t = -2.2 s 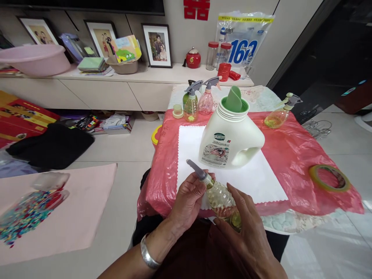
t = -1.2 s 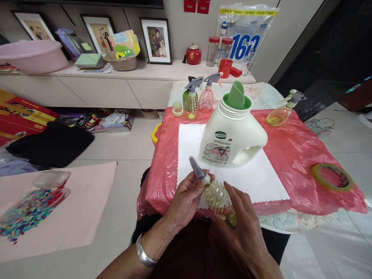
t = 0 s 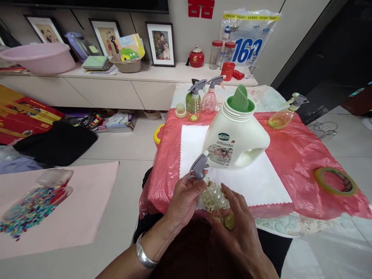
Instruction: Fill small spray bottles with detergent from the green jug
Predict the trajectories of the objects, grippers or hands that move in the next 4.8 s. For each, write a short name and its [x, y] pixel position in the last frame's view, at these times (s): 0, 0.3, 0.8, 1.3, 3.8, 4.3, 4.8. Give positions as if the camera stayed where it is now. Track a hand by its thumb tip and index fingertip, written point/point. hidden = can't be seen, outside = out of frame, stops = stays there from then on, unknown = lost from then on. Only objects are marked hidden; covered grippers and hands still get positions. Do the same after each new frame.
ribbed yellow spray bottle: [214, 198] [214, 200] [213, 204] [212, 210] hidden [220, 112] [218, 111]
left hand: [209, 181]/[205, 172] [206, 181]/[204, 171] [205, 181]/[205, 174] [205, 184]/[204, 175] [188, 154]/[192, 149] stops
right hand: [214, 214]/[223, 185] [214, 214]/[223, 186] [214, 221]/[215, 188] [218, 225]/[211, 189] unknown

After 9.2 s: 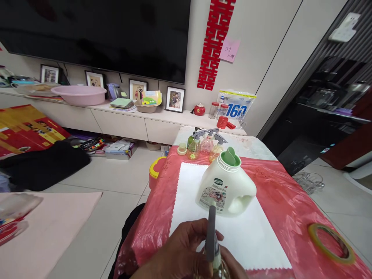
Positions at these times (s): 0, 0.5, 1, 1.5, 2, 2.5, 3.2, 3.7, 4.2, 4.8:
smooth round yellow bottle: hidden hidden [278, 217] [266, 168] [259, 163] [258, 161] [258, 159] [257, 155] [255, 150] [252, 142]
grey trigger spray head with tube: [212, 235] [167, 192] [181, 200] [179, 200] stops
left hand: [219, 278]/[218, 243] [169, 214]/[179, 195] [186, 207]/[187, 200] [184, 210]/[186, 201] stops

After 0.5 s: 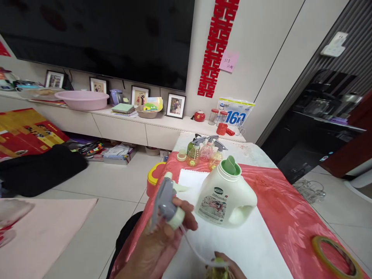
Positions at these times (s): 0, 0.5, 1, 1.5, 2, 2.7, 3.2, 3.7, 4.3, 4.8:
smooth round yellow bottle: hidden [280, 230] [267, 179] [260, 173] [260, 171] [260, 169] [259, 165] [257, 160] [254, 152] [291, 205]
grey trigger spray head with tube: [168, 202] [180, 209] [179, 210] [179, 210] [180, 210] [179, 211] [179, 210] [179, 210] [178, 211] [178, 207]
left hand: [169, 225]/[179, 205] [186, 217]/[186, 209] [183, 220]/[185, 210] [184, 221]/[186, 211] [184, 220]/[186, 212] [184, 220]/[186, 211] [184, 221]/[185, 211] [184, 221]/[185, 211] [183, 220]/[185, 212] [184, 216]/[185, 209]

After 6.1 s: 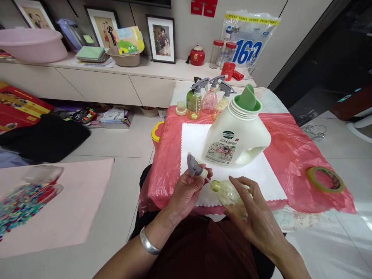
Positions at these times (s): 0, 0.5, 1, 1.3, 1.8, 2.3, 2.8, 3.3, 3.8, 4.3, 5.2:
smooth round yellow bottle: [231, 196] [230, 201] [228, 201] [227, 199] [228, 201] [228, 203] [226, 204] [223, 204] [222, 205] stops
grey trigger spray head with tube: [195, 167] [201, 172] [201, 171] [199, 171] [201, 172] [201, 172] [203, 174] [202, 170] stops
left hand: [205, 178]/[204, 167] [211, 186]/[211, 174] [212, 186]/[211, 174] [211, 185]/[210, 174] [212, 187]/[211, 175] [211, 187]/[212, 175] [213, 191]/[214, 178] [210, 186]/[212, 175] [209, 185]/[210, 176] stops
right hand: [232, 204]/[231, 178] [228, 210]/[231, 183] [226, 211]/[230, 183] [225, 210]/[230, 183] [225, 211]/[231, 184] [224, 214]/[231, 185] [223, 215]/[230, 185] [221, 215]/[228, 185] [226, 216]/[226, 185] [222, 214]/[223, 184] [230, 212]/[220, 186]

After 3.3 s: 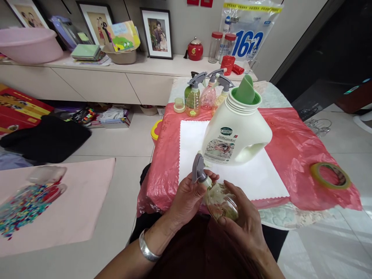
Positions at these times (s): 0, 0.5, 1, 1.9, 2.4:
right hand: [220, 215]/[227, 183] [225, 216]/[225, 184] [221, 214]/[223, 183] [229, 212]/[219, 185] [227, 212]/[219, 184]

